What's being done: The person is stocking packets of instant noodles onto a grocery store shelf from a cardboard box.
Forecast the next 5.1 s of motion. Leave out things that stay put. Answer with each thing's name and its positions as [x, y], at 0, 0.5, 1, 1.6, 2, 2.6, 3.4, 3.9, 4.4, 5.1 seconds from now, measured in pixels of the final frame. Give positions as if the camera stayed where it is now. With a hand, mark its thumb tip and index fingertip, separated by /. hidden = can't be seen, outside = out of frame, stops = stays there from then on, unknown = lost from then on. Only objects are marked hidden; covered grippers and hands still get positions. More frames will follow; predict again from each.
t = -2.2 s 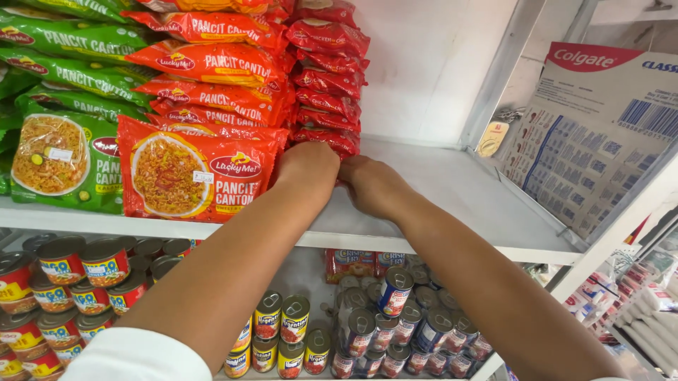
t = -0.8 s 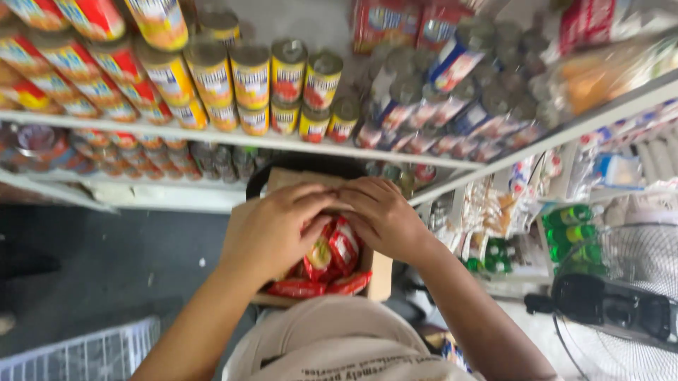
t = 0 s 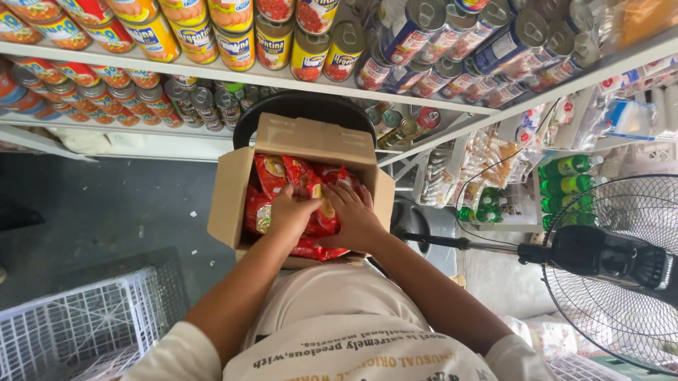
red chicken noodle packet: [323, 210] [332, 174] [325, 181] [325, 188] [324, 193] [313, 181] [329, 199] [330, 169] [431, 147] hidden
left hand: [320, 200]/[310, 194] [309, 169]/[310, 158] [283, 154]/[296, 157] [275, 160]/[283, 145] [292, 163]/[298, 174] [275, 162]/[279, 185] [278, 172]/[293, 170] [293, 155]/[302, 139] [375, 179]/[427, 103] unknown
right hand: [321, 241]/[322, 187] [349, 189]/[346, 168] [379, 154]/[369, 151] [343, 213]/[339, 174] [360, 174]/[348, 168] [363, 191]/[378, 162] [365, 195]/[350, 162] [358, 204]/[350, 162] [458, 172]/[460, 95] unknown

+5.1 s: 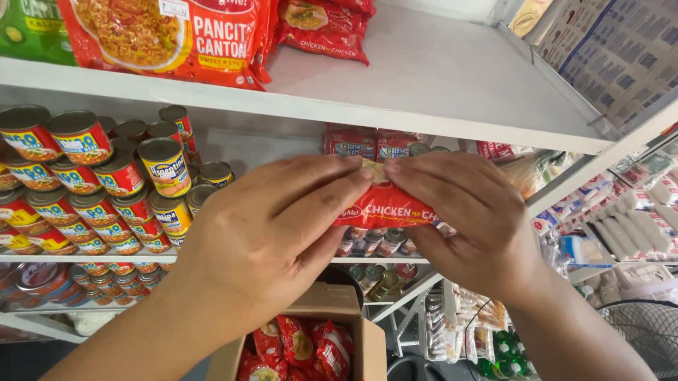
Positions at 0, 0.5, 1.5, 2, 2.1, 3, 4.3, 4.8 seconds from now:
red chicken noodle packet: [381, 201] [390, 73] outside [359, 20] [362, 25] hidden hidden hidden
red chicken noodle packet: hidden hidden hidden hidden hidden hidden [314, 338] [305, 321]
left hand: [340, 223]/[362, 177] [343, 104]/[371, 60] outside [328, 4]/outside [333, 9]/[334, 2] [328, 234]/[328, 208] [306, 337]/[306, 327] [273, 307]/[281, 299]
right hand: [408, 217]/[397, 169] [427, 108]/[418, 60] [360, 18]/[355, 4] [345, 49]/outside [347, 53]/outside [344, 243]/[343, 196] [329, 307]/[327, 313] [337, 301]/[339, 273]

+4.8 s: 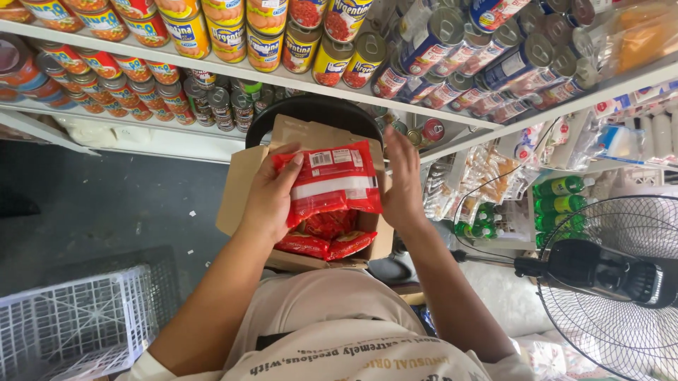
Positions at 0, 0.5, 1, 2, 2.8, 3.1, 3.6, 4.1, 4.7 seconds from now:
red chicken noodle packet: [331, 182] [337, 191] [330, 179] [339, 188] [350, 175] [372, 153] outside hidden hidden
left hand: [295, 158]/[303, 151] [304, 171]/[323, 159] [278, 150]/[303, 147] [306, 159]/[317, 160] [299, 142]/[312, 139] [383, 189]/[363, 97] [494, 81]/outside unknown
right hand: [374, 167]/[384, 133] [365, 176]/[357, 178] [402, 152]/[369, 151] [382, 163]/[378, 159] [377, 202]/[368, 166] [397, 186]/[409, 137] [553, 81]/outside unknown

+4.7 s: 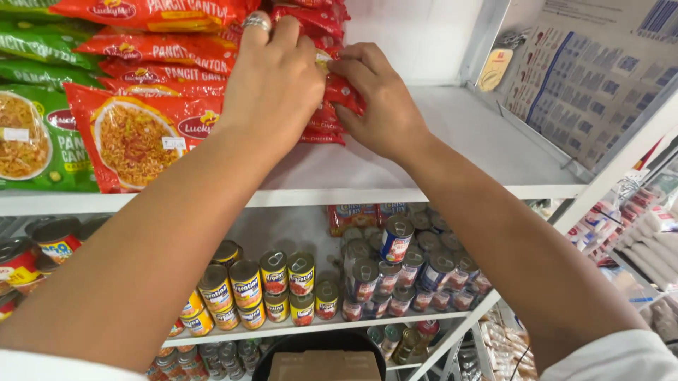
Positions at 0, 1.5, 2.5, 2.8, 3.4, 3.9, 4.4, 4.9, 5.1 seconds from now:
red chicken noodle packet: [334, 79] [315, 116] hidden hidden hidden hidden hidden hidden hidden
left hand: [304, 80]/[299, 74] [294, 110]/[291, 96] outside/[313, 369] outside outside outside outside outside/[301, 380] outside
right hand: [338, 109]/[331, 67] [311, 140]/[302, 77] outside/[308, 349] outside outside outside outside [353, 367]/[340, 370] [361, 360]/[343, 363]

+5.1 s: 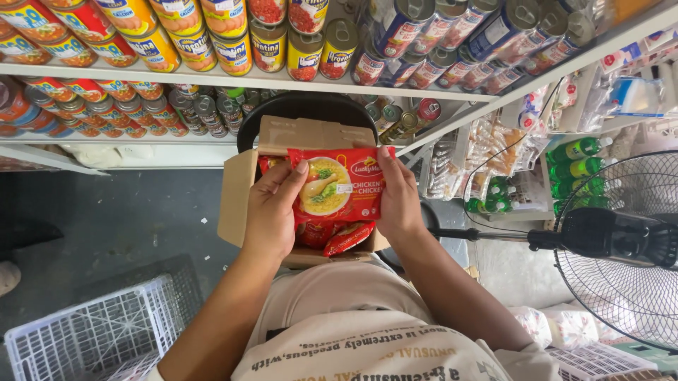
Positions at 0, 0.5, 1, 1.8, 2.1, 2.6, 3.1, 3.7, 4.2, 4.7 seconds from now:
red chicken noodle packet: [337, 185] [335, 161] [350, 127] outside hidden hidden hidden hidden hidden hidden
left hand: [299, 167]/[311, 169] [294, 148]/[301, 134] [340, 178]/[364, 143] [389, 52]/outside unknown
right hand: [389, 150]/[362, 149] [366, 175]/[380, 123] [389, 146]/[417, 76] [511, 38]/outside unknown

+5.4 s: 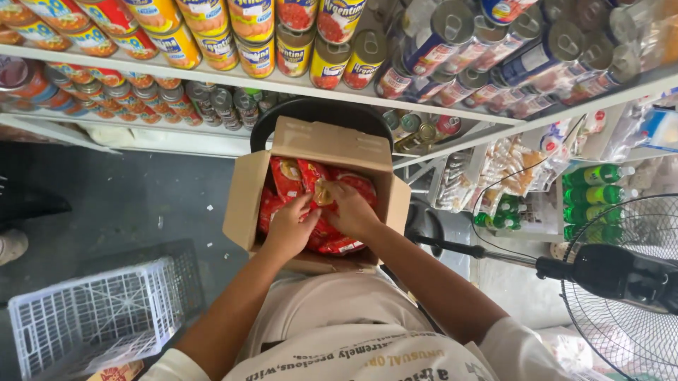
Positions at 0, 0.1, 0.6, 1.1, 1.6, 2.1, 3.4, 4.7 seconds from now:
red chicken noodle packet: [316, 185] [314, 188] [305, 184] [325, 200] [325, 204] [331, 214] [342, 223] hidden
left hand: [320, 212]/[313, 195] [315, 219]/[308, 199] [293, 203]/[284, 188] [300, 176]/[303, 190] [294, 172]/[301, 183] [306, 184]/[310, 198] [328, 191]/[329, 169] [418, 146]/[544, 33]
right hand: [325, 216]/[322, 183] [316, 220]/[318, 178] [324, 191]/[325, 172] [357, 179]/[347, 173] [358, 204]/[363, 169] [370, 186]/[357, 198] [378, 188]/[364, 179] [526, 165]/[582, 94]

